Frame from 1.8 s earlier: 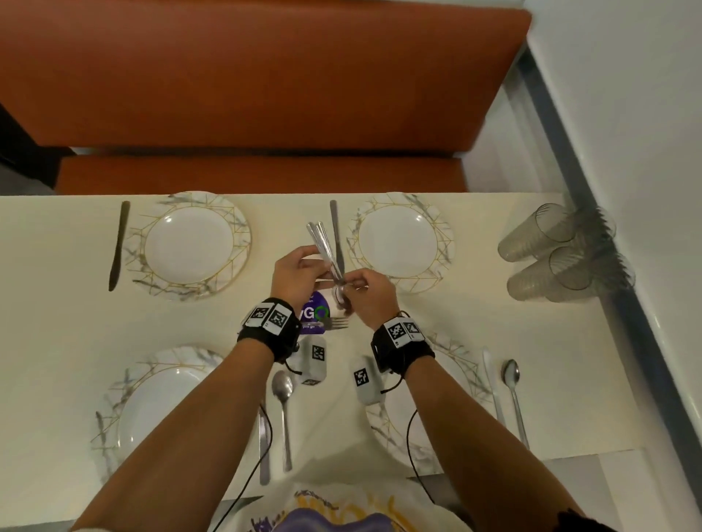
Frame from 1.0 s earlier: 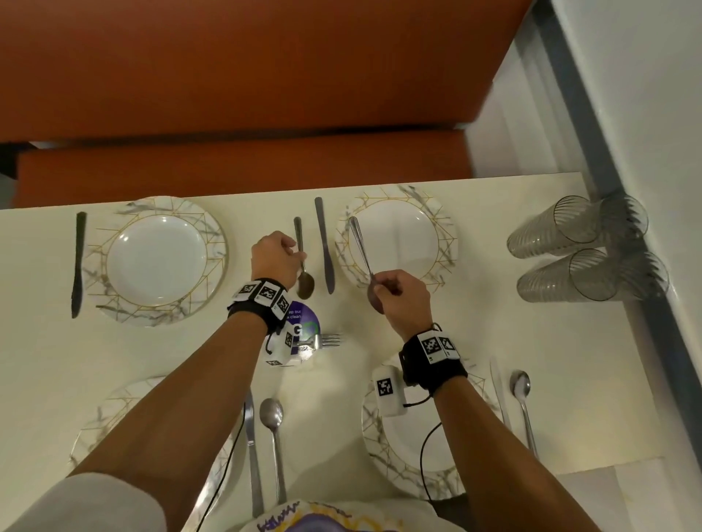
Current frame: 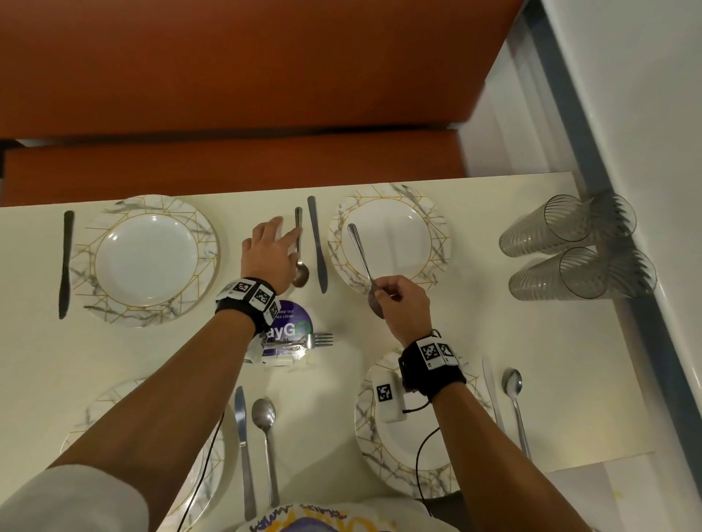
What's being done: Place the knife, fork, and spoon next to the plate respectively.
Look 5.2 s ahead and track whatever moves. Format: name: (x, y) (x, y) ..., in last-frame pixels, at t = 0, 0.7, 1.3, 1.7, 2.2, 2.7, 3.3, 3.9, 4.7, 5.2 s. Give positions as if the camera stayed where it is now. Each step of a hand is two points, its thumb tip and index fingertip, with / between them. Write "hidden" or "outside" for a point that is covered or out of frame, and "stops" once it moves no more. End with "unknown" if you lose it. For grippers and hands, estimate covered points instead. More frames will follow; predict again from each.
metal spoon: (365, 269) (368, 270) (321, 265) (214, 278) (28, 292) (37, 281) (44, 282) (39, 268) stops
left hand: (293, 256)/(296, 230) (294, 252)/(294, 226) (277, 271)/(277, 255) (214, 298)/(214, 286) (23, 303)/(25, 296) (22, 291)/(39, 289) (36, 290)/(34, 271) (35, 277)/(34, 255) (111, 297)/(119, 287) (268, 344)/(271, 332)
right hand: (382, 293)/(376, 287) (383, 294)/(378, 288) (337, 289)/(332, 283) (229, 309)/(224, 301) (95, 345)/(83, 337) (119, 332)/(105, 328) (129, 328)/(114, 324) (138, 330)/(120, 328) (209, 335)/(200, 326) (311, 337)/(332, 323)

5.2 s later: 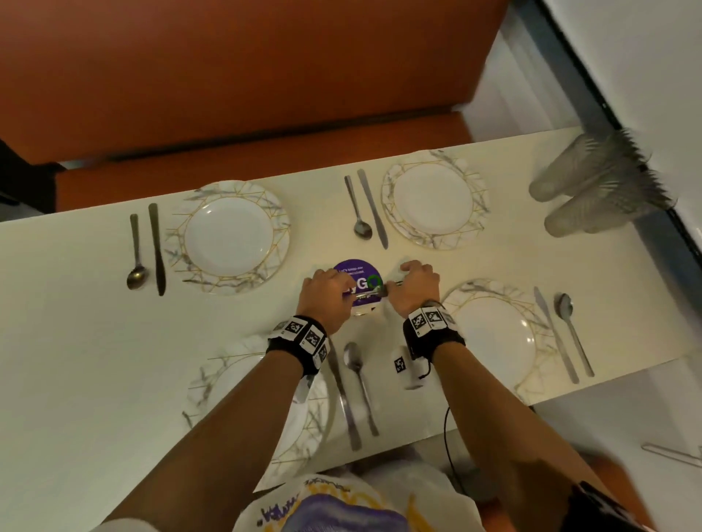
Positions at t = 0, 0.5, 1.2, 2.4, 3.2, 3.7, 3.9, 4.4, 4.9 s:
metal fork: hidden hidden hidden hidden hidden hidden hidden (408, 344) (422, 361)
metal fork: (369, 292) (375, 285) (322, 310) (239, 415) (254, 418) (306, 400) (352, 382) (449, 337) (469, 341)
left hand: (353, 293)/(351, 284) (367, 290)/(368, 289) (321, 313)/(319, 310) (174, 433)/(173, 436) (159, 430)/(158, 444) (307, 392)/(299, 386) (352, 375)/(347, 368) (412, 349)/(410, 344) (429, 359)/(430, 367)
right hand: (388, 285)/(401, 272) (404, 274)/(399, 277) (326, 288)/(320, 279) (236, 384)/(235, 379) (253, 389)/(247, 384) (305, 367)/(303, 367) (351, 349)/(351, 353) (450, 310)/(442, 309) (472, 313)/(463, 311)

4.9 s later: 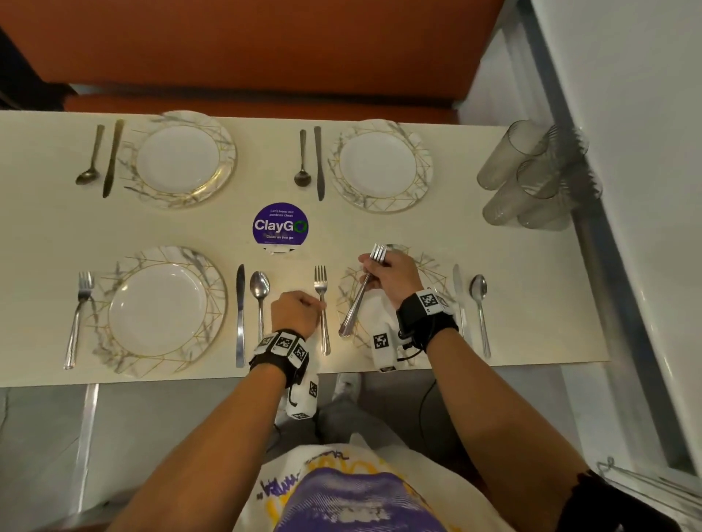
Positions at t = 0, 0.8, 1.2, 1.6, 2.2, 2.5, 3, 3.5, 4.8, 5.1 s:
metal fork: (324, 307) (323, 312) (324, 313) (324, 313) (323, 325) stops
metal fork: hidden hidden hidden hidden hidden hidden (332, 218) (437, 174) (439, 156) (439, 161)
metal fork: (361, 290) (363, 302) (365, 301) (364, 302) (337, 270) (307, 238) (326, 214) (378, 189) (378, 188) (371, 196)
left hand: (325, 303)/(322, 309) (319, 310)/(323, 311) (324, 308)/(325, 313) (323, 308)/(324, 314) (334, 284)/(337, 284) (286, 240)/(277, 219) (330, 197)/(326, 185) (384, 169)/(381, 164) (379, 169)/(380, 164) (369, 176)/(371, 172)
right hand: (368, 264)/(362, 262) (369, 275)/(363, 274) (370, 276)/(365, 274) (369, 277)/(364, 274) (344, 242)/(338, 238) (342, 238)/(343, 229) (332, 224)/(334, 230) (439, 180)/(437, 181) (447, 156)/(443, 161) (404, 163)/(401, 164)

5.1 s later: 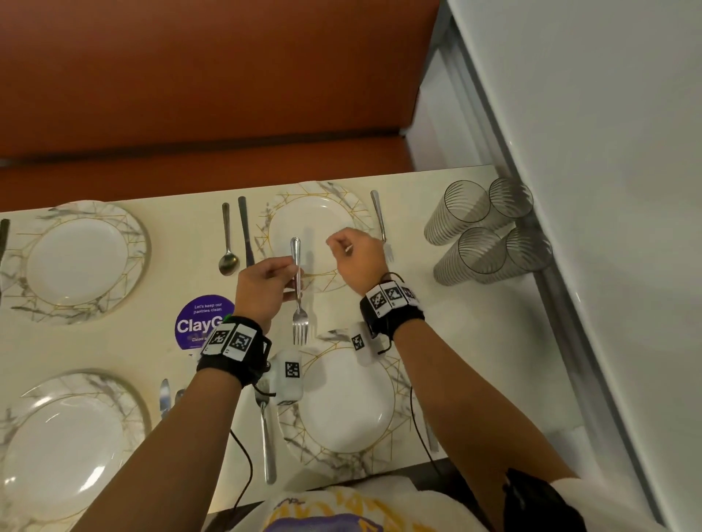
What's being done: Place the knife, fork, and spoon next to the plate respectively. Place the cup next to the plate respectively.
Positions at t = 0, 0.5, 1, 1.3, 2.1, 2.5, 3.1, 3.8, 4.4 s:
metal fork: (298, 291) (193, 315) (139, 268) (162, 254) stops
ribbed clear glass: (469, 257) (469, 257) (469, 257) (469, 257) (469, 257) (469, 257) (469, 257) (474, 260) (172, 296)
ribbed clear glass: (521, 252) (521, 252) (521, 252) (521, 252) (521, 252) (521, 252) (521, 252) (514, 264) (251, 287)
left hand: (293, 268)/(296, 262) (177, 293)/(178, 290) (93, 299)/(103, 302) (106, 328)/(111, 325) (99, 320)/(108, 318) (167, 288)/(176, 288) (474, 272)/(478, 237) (476, 287)/(490, 237) (192, 310)/(154, 255)
right hand: (334, 243)/(331, 244) (197, 318)/(201, 311) (140, 275)/(142, 270) (166, 256)/(163, 256) (163, 250)/(168, 256) (215, 257)/(214, 257) (513, 264)/(508, 231) (525, 276)/(522, 239) (228, 312)/(225, 256)

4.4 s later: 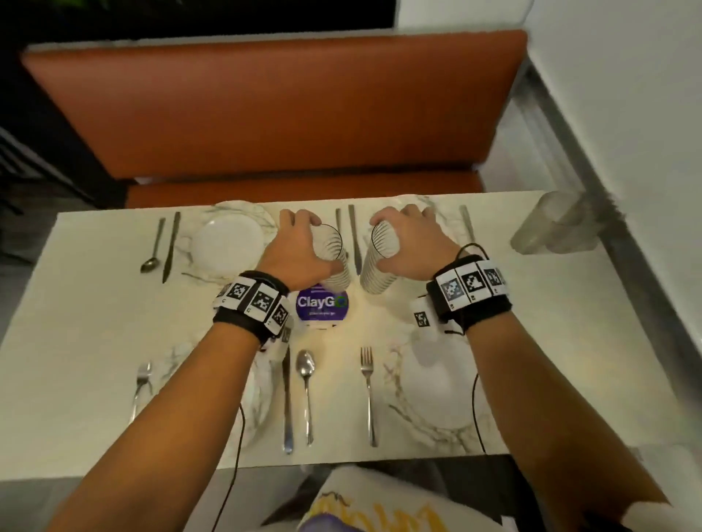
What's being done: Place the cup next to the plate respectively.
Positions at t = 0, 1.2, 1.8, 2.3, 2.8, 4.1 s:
ribbed clear glass: (328, 256) (163, 288) (147, 291) stops
ribbed clear glass: (383, 257) (249, 310) (259, 310) stops
ribbed clear glass: (542, 224) (542, 224) (542, 224) (542, 224) (547, 218) (379, 278)
ribbed clear glass: (580, 224) (580, 224) (580, 224) (580, 224) (576, 218) (478, 288)
left hand: (344, 266)/(317, 225) (166, 300)/(134, 265) (292, 247)/(285, 229) (568, 217)/(561, 193) (573, 243)/(563, 192) (399, 291)/(373, 252)
right hand: (377, 265)/(375, 225) (240, 334)/(235, 293) (327, 285)/(341, 246) (573, 233)/(586, 198) (584, 235)/(590, 186) (483, 305)/(484, 260)

